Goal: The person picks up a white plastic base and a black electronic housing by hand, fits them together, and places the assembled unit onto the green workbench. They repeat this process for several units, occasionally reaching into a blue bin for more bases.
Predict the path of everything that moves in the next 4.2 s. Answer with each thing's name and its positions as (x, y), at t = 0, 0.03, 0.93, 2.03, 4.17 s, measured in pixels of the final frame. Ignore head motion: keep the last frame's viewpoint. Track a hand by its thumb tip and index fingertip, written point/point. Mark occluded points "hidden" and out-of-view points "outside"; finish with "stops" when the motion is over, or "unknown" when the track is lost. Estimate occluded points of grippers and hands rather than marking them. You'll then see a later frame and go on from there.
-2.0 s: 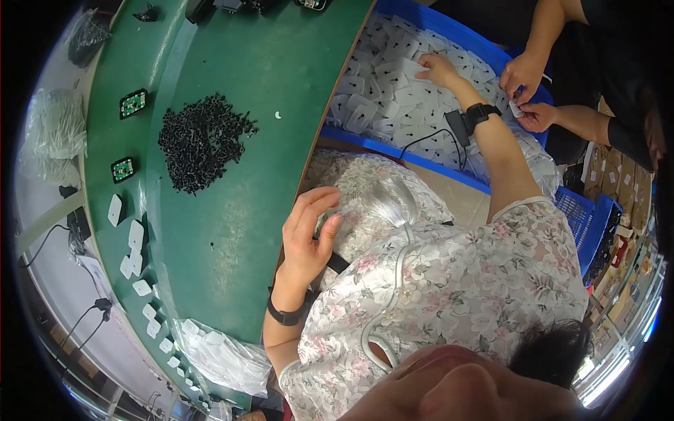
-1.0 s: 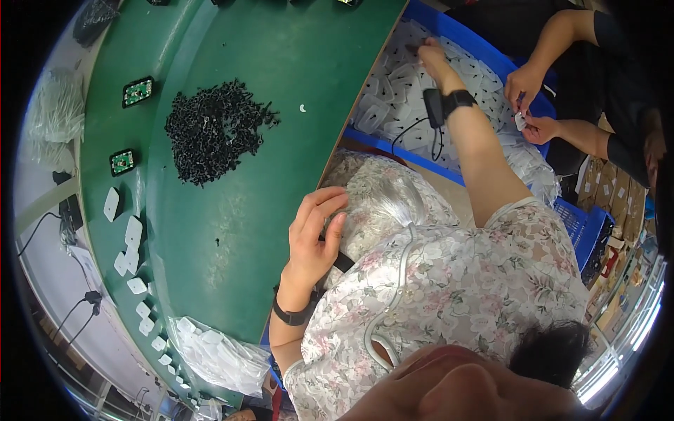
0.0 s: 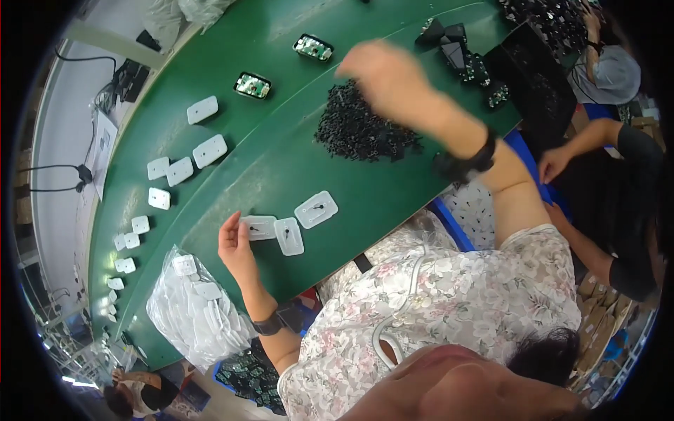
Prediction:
white plastic base: (259, 227) (258, 228) (233, 238) hidden (377, 18)
black electronic housing: hidden hidden (272, 159) (252, 214) (367, 27)
left hand: (242, 219)/(238, 208) (241, 222)/(235, 212) (258, 217)/(226, 221) (254, 218)/(252, 190) (321, 237)/(287, 220)
right hand: (355, 110)/(342, 99) (387, 73)/(369, 61) (284, 149)/(280, 131) (277, 188)/(252, 183) (399, 17)/(365, 16)

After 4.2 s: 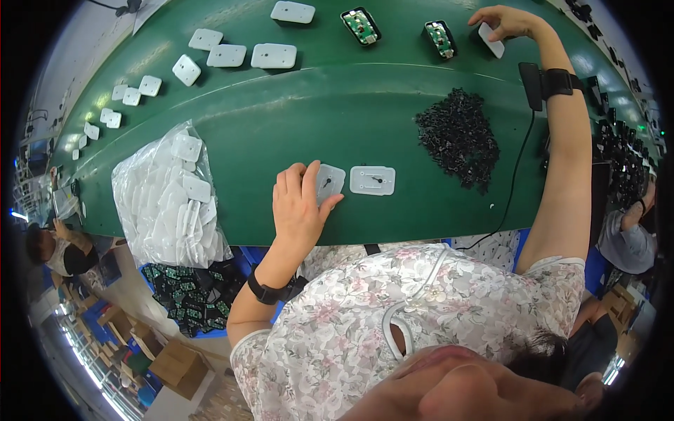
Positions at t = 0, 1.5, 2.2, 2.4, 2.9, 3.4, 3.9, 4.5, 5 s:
white plastic base: (491, 39) (451, 32) stops
white plastic base: (327, 183) hidden (302, 107) (335, 54) (317, 57) stops
white plastic base: (372, 180) (372, 180) (372, 180) (372, 180) (380, 173) (303, 141) (301, 148) (304, 144) (318, 126)
black electronic housing: (480, 40) (433, 39) stops
black electronic housing: (360, 26) (299, 145) (301, 92) (300, 90) (300, 86) stops
black electronic housing: (439, 39) (439, 39) (439, 39) (439, 39) (439, 39) (386, 45) (360, 108) (304, 135) (301, 144)
left hand: (337, 195)/(316, 161) (295, 158)/(307, 128) (332, 105)/(326, 93) (380, 168)/(366, 120) (379, 190)/(391, 155) (310, 152)/(295, 119) (307, 153)/(294, 122) (291, 142)/(281, 112) (289, 157)/(305, 127)
right hand: (509, 50)/(486, 31) (333, 132)/(317, 124) (336, 81)/(330, 64) (355, 42)/(348, 29) (347, 30)/(346, 22) (384, 41)/(394, 25) (380, 104)/(372, 81) (335, 125)/(318, 106) (333, 139)/(313, 123)

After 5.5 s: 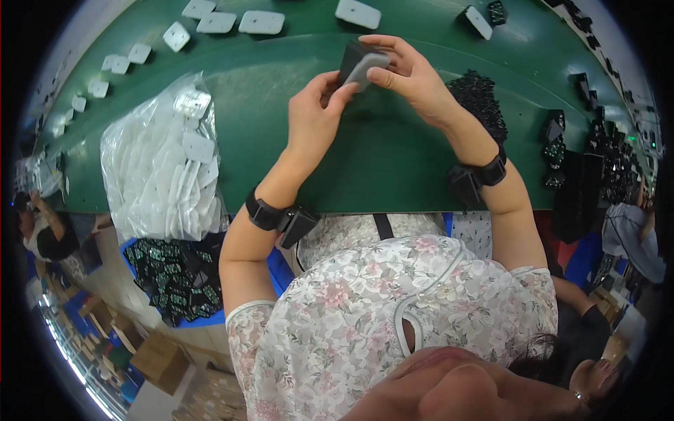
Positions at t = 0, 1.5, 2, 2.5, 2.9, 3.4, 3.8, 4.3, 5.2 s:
white plastic base: (478, 22) (474, 20) (423, 81) (407, 126) (393, 127) (392, 135) (404, 132) (451, 26) (509, 56)
white plastic base: (365, 72) (402, 8) stops
black electronic housing: (468, 22) (462, 20) (399, 78) (406, 104) (391, 109) (397, 118) (406, 115) (450, 93) (510, 67)
black electronic housing: (353, 61) (396, 18) stops
left hand: (355, 86)/(345, 71) (402, 104)/(404, 89) (382, 65)/(392, 47) (380, 117)/(374, 88) (367, 118)/(365, 103) (365, 126)/(364, 110) (380, 125)/(378, 108) (409, 74)/(393, 48) (367, 116)/(368, 96)
right hand: (366, 70)/(362, 45) (463, 29)/(464, 4) (416, 98)/(408, 53) (412, 115)/(414, 78) (398, 109)/(386, 99) (380, 134)/(384, 107) (390, 129)/(396, 107) (449, 24)/(447, 19) (566, 92)/(565, 84)

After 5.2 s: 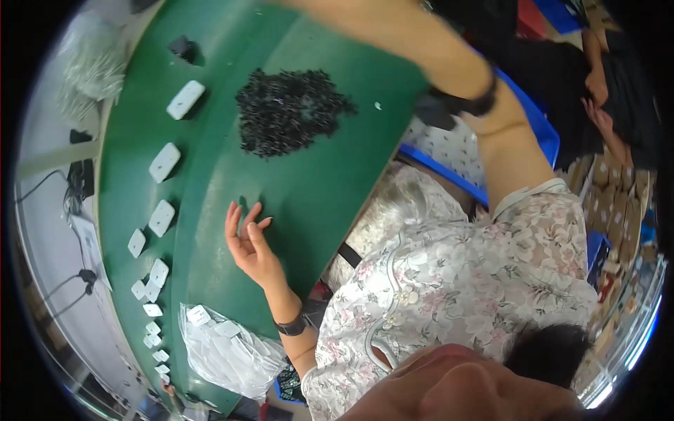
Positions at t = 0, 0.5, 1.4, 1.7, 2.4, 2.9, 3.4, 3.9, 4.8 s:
black electronic housing: (183, 48) (183, 48) (183, 48) (183, 48) (183, 48) (183, 48) (183, 48) (183, 48) (172, 86)
white plastic base: hidden hidden hidden hidden hidden hidden hidden (218, 246) (219, 272)
white plastic base: hidden hidden hidden hidden hidden hidden hidden (217, 231) (214, 280)
left hand: (251, 222)/(237, 207) (272, 222)/(264, 199) (282, 211)/(280, 193) (282, 212)/(281, 195) (285, 211)/(285, 195) (289, 205)/(289, 189) (264, 201)/(265, 177) (205, 253)/(208, 244) (206, 268)/(205, 260)
right hand: outside (446, 117)/(449, 104) (416, 123)/(425, 101) (414, 123)/(422, 106) (380, 114)/(400, 98) (406, 108)/(411, 98) (342, 164)/(321, 123) (237, 239)/(210, 217) (164, 80)/(151, 80)

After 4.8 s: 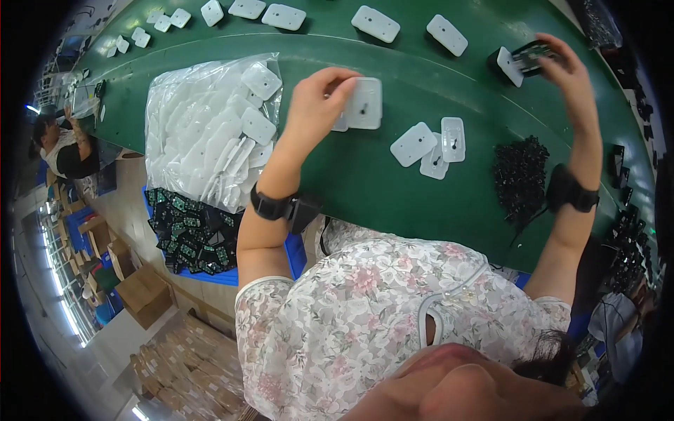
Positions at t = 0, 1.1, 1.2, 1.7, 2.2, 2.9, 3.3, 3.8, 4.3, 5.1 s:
black electronic housing: (532, 58) (412, 77) (413, 79) (417, 79) (518, 41) hidden hidden (520, 58) stops
white plastic base: (363, 103) (407, 89) (423, 84) (477, 67) (523, 57) hidden hidden (530, 57) stops
white plastic base: (338, 119) (338, 119) (338, 119) (338, 119) (338, 119) (330, 98) (335, 93) (368, 95) (373, 86) (378, 94)
black electronic housing: hidden hidden hidden hidden hidden hidden hidden (473, 75) (452, 73) (395, 90)
left hand: (349, 81)/(352, 77) (373, 83)/(401, 63) (371, 89)/(403, 70) (391, 90)/(400, 63) (418, 93)/(406, 68) (331, 107)/(322, 79) (331, 103)/(327, 79) (356, 107)/(357, 83) (368, 97)/(396, 83) (361, 91)/(380, 66)
right hand: (539, 54)/(533, 34) (426, 82)/(422, 60) (425, 86)/(418, 65) (422, 73)/(418, 54) (526, 60)/(525, 41) (573, 88)/(577, 88) (576, 168)/(584, 156) (479, 79)/(483, 54) (466, 79)/(461, 54) (418, 97)/(409, 70)

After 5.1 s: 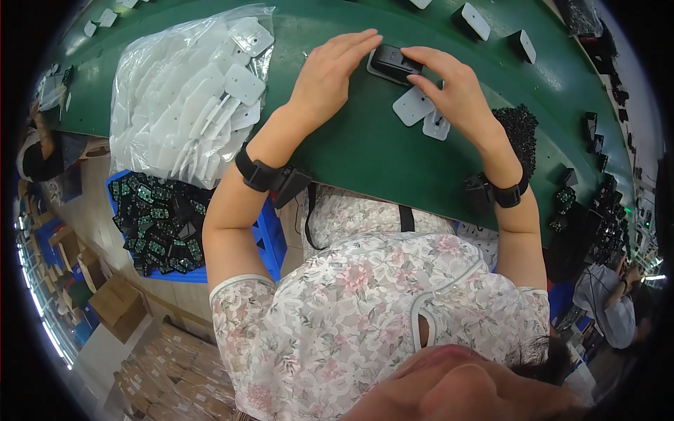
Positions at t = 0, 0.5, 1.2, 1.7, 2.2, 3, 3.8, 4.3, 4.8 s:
white plastic base: (377, 66) (453, 57) (541, 63) (552, 78) (538, 68) stops
white plastic base: (413, 105) (413, 105) (413, 105) (388, 105) (334, 91) (368, 90) (383, 87) (393, 86) (554, 86)
black electronic housing: (395, 63) (394, 68) (538, 50) (547, 82) (532, 70) stops
black electronic housing: hidden hidden hidden (596, 131) (587, 114) (510, 72) (379, 90) (397, 74) hidden
left hand: (353, 66)/(378, 39) (354, 82)/(382, 57) (436, 87)/(425, 58) (376, 116)/(386, 89) (305, 91)/(308, 79) (354, 100)/(364, 69) (341, 110)/(370, 83) (375, 94)/(379, 63) (416, 114)/(404, 78)
right hand: (415, 75)/(408, 47) (412, 78)/(400, 53) (531, 70)/(535, 53) (549, 78)/(549, 72) (585, 126)/(588, 119) (522, 83)/(519, 61) (395, 102)/(379, 77) (401, 73)/(399, 47) (552, 88)/(556, 76)

